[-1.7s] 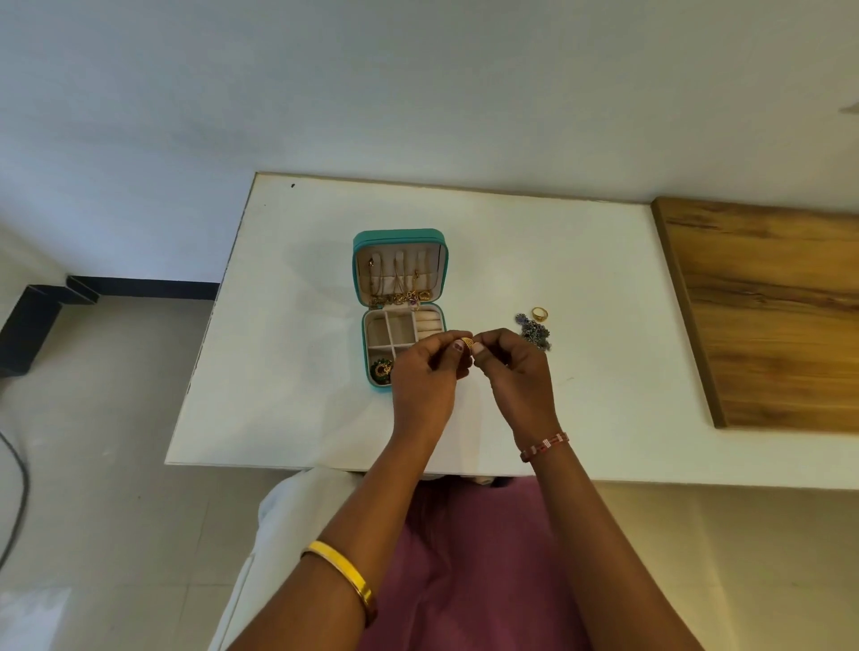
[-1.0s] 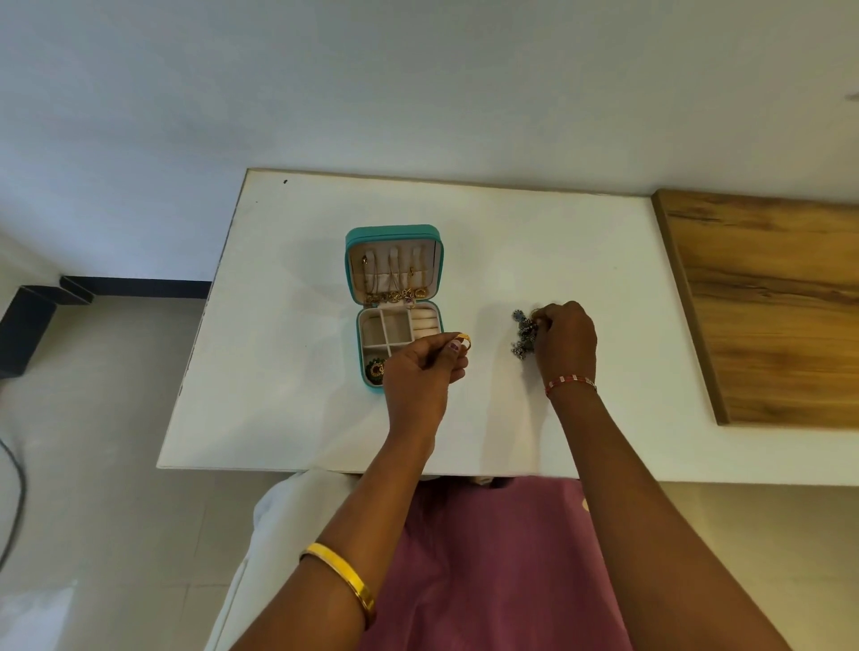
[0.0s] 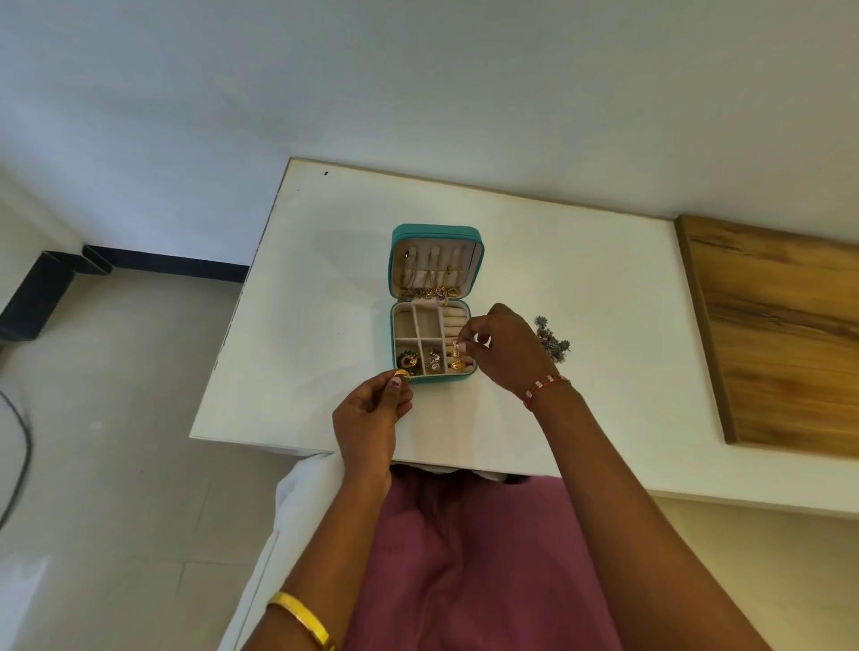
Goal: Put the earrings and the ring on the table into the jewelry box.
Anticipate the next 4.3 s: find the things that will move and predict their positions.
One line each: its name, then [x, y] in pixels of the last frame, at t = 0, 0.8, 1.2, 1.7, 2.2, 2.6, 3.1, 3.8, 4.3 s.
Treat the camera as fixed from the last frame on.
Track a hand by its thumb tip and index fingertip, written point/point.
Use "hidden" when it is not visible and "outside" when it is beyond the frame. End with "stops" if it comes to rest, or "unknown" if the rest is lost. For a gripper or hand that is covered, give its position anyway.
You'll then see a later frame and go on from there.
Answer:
gold ring: [401, 373] [403, 374] [412, 376] [418, 381] [464, 323] [454, 330] [456, 334] stops
silver dangling earring: hidden hidden hidden hidden hidden hidden hidden [540, 362] [516, 376]
left hand: [397, 382]/[395, 369] [399, 382]/[398, 370] [407, 384]/[401, 367] [415, 383]/[409, 363] [400, 377]/[403, 370] [398, 378]/[401, 370] [399, 380]/[404, 372] [451, 400]/[460, 393] [453, 403]/[461, 396]
right hand: [461, 337]/[457, 336] [461, 339]/[461, 331] [455, 353]/[457, 353] [420, 380]/[422, 371] [470, 321]/[466, 316] [461, 328]/[458, 324] [483, 351]/[465, 333] [539, 380]/[550, 352] [517, 392]/[524, 377]

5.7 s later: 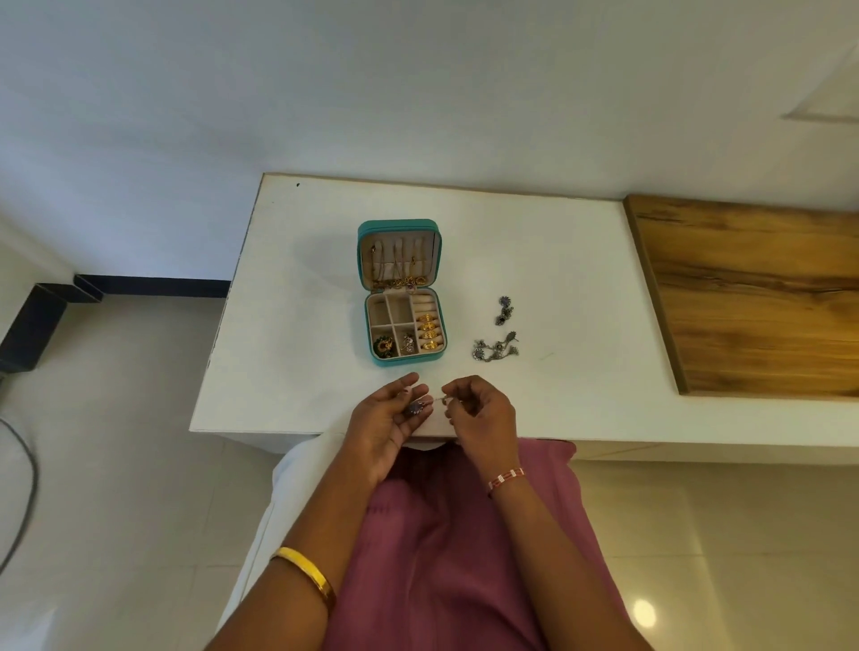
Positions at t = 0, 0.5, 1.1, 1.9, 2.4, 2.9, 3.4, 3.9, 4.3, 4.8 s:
silver dangling earring: [416, 408] [420, 390] [418, 393] [365, 332] [368, 337] [389, 361] [404, 369] [400, 297] [400, 307] [401, 312]
silver dangling earring: [483, 350] [483, 351] [477, 370] [406, 304] stops
left hand: [413, 393]/[422, 376] [411, 380]/[418, 370] [406, 377]/[414, 370] [353, 319]/[366, 315] [361, 323]/[370, 322] [384, 348]/[384, 335] [370, 355]/[391, 344] [364, 367]/[380, 361] [372, 370]/[381, 362] [400, 381]/[413, 374]
right hand: [452, 401]/[440, 390] [491, 373]/[488, 348] [474, 370]/[475, 362] [418, 290]/[414, 282] [405, 298]/[400, 290] [394, 350]/[386, 345] [408, 347]/[395, 337] [414, 283]/[405, 275] [418, 293]/[409, 286] [496, 359]/[496, 341]

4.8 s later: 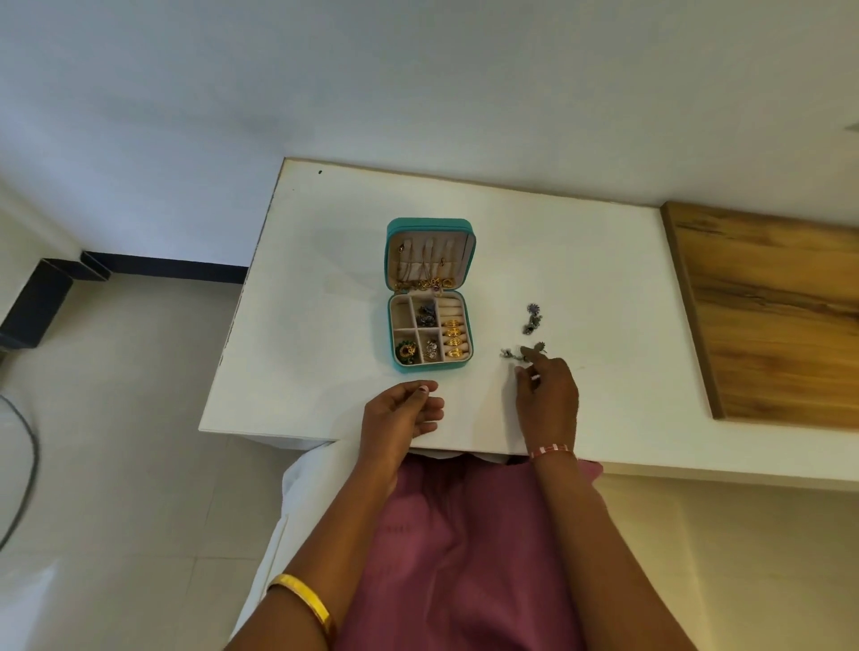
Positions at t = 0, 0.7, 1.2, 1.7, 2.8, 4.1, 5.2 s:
silver dangling earring: [523, 352] [503, 373] [499, 373] [450, 399] [431, 404] [419, 395] [391, 379]
silver dangling earring: [532, 318] [532, 318] [532, 318] [532, 318] [494, 366] [474, 375] [403, 312]
left hand: [423, 390]/[437, 384] [425, 390]/[440, 385] [431, 395]/[442, 388] [438, 400]/[453, 373] [428, 396]/[436, 384] [418, 381]/[423, 371] [388, 370]/[393, 358]
right hand: [523, 371]/[523, 351] [518, 370]/[527, 368] [513, 370]/[511, 361] [454, 399]/[453, 386] [479, 399]/[476, 376] [482, 374]/[485, 359] [421, 306]/[410, 291]

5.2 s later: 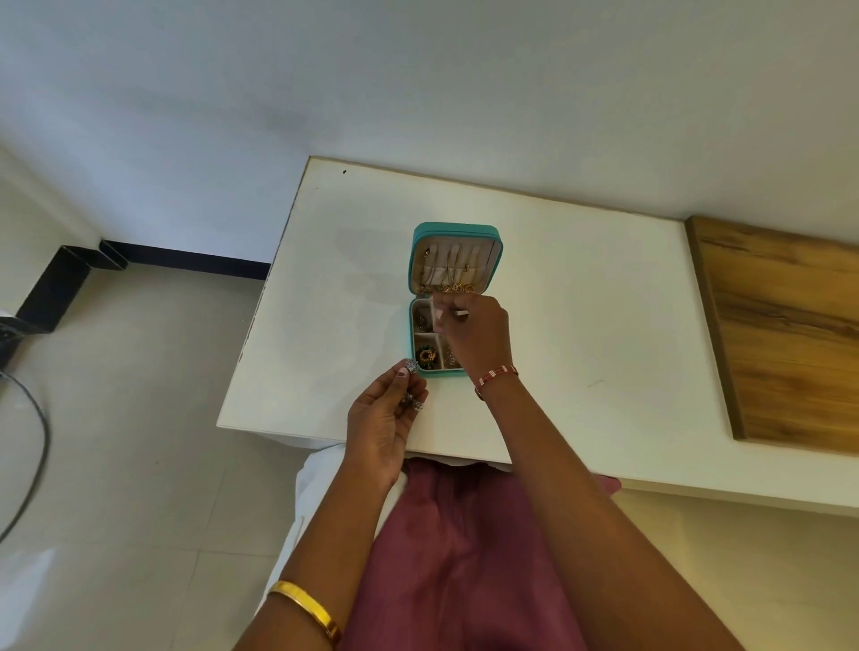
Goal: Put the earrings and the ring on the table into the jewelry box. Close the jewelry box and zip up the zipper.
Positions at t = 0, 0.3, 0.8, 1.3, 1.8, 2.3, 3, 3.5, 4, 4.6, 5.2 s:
teal jewelry box: [450, 297] [450, 297] [450, 297] [450, 297] [450, 297] [452, 301] [494, 345] [491, 342] [492, 341] [487, 367] [483, 373]
silver dangling earring: [411, 384] [426, 380] [440, 369] [426, 314] [461, 362] [461, 362] [461, 362] [461, 362] [461, 362] hidden hidden
left hand: [408, 375]/[413, 362] [421, 381]/[426, 369] [430, 382]/[437, 377] [412, 377]/[421, 370] [412, 377]/[418, 369] [417, 378]/[412, 355] [446, 413]/[441, 388] [448, 411]/[445, 383] [448, 412]/[442, 383] [448, 413]/[444, 383] [443, 419]/[443, 383]
right hand: [444, 311]/[433, 296] [436, 372]/[433, 360] [451, 354]/[448, 348] [434, 298]/[434, 293] [474, 308]/[462, 299] [489, 357]/[489, 348] [519, 416]/[521, 412] [538, 383]/[540, 377] [545, 298]/[528, 298] [536, 369]/[537, 330] [505, 398]/[521, 369]

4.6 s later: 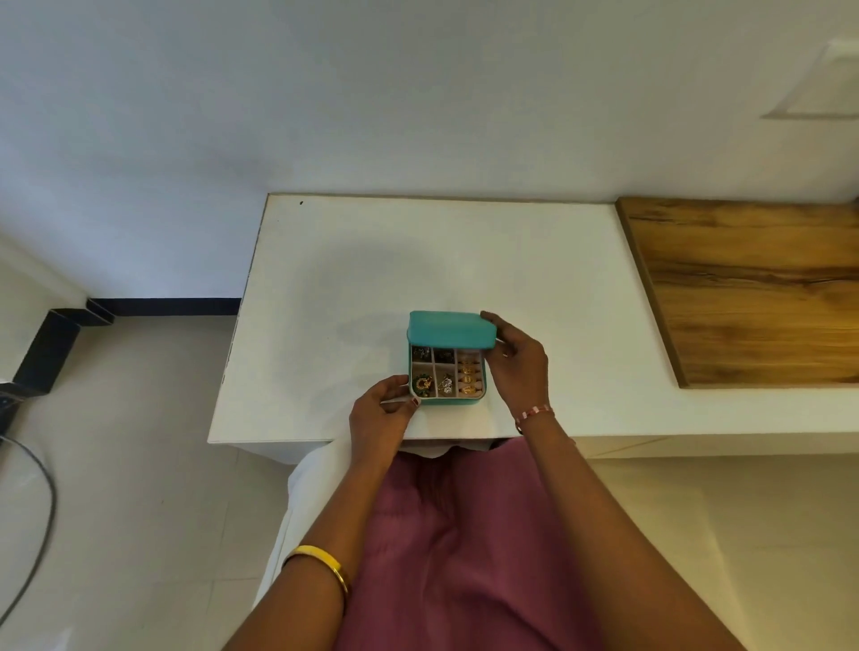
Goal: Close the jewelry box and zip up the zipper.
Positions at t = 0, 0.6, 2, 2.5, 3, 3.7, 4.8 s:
teal jewelry box: [448, 356] [446, 362] [444, 362] [444, 363] [437, 365] [427, 369] [427, 369]
left hand: [416, 400]/[410, 375] [412, 406]/[409, 375] [400, 329]/[412, 324] [395, 332]/[411, 324] [379, 341]/[390, 335] [377, 352]/[384, 344] [372, 349]/[378, 342]
right hand: [487, 349]/[483, 315] [463, 378]/[474, 351] [448, 380]/[472, 356] [449, 379]/[472, 355] [449, 381]/[466, 352] [426, 382]/[453, 336] [396, 390]/[430, 324]

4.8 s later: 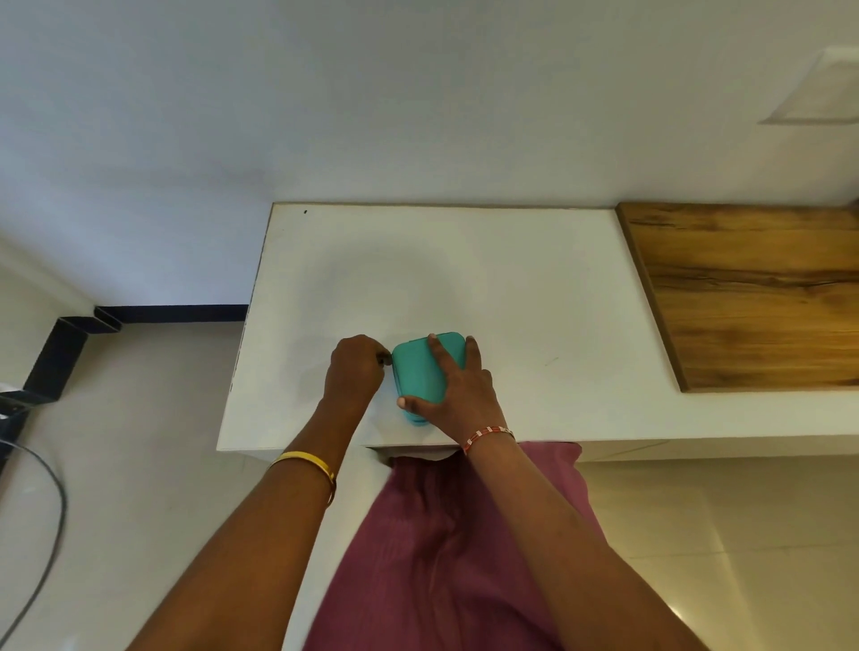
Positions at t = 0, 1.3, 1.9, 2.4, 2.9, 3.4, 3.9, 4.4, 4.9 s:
teal jewelry box: [431, 376] [430, 377] [429, 377] [431, 379] [430, 381] [446, 398] [447, 401] stops
left hand: [376, 357]/[382, 349] [379, 368]/[385, 361] [380, 376]/[383, 367] [381, 366]/[387, 360] [379, 371]/[385, 372] [395, 378]/[400, 369] [398, 377]/[411, 364] [390, 382]/[402, 370] [379, 386]/[400, 375]
right hand: [401, 398]/[433, 332] [386, 345]/[427, 343] [395, 384]/[425, 331] [404, 419]/[433, 341] [408, 422]/[434, 343] [416, 441]/[455, 359] [418, 445]/[451, 364] [417, 452]/[448, 366] [413, 457]/[447, 368]

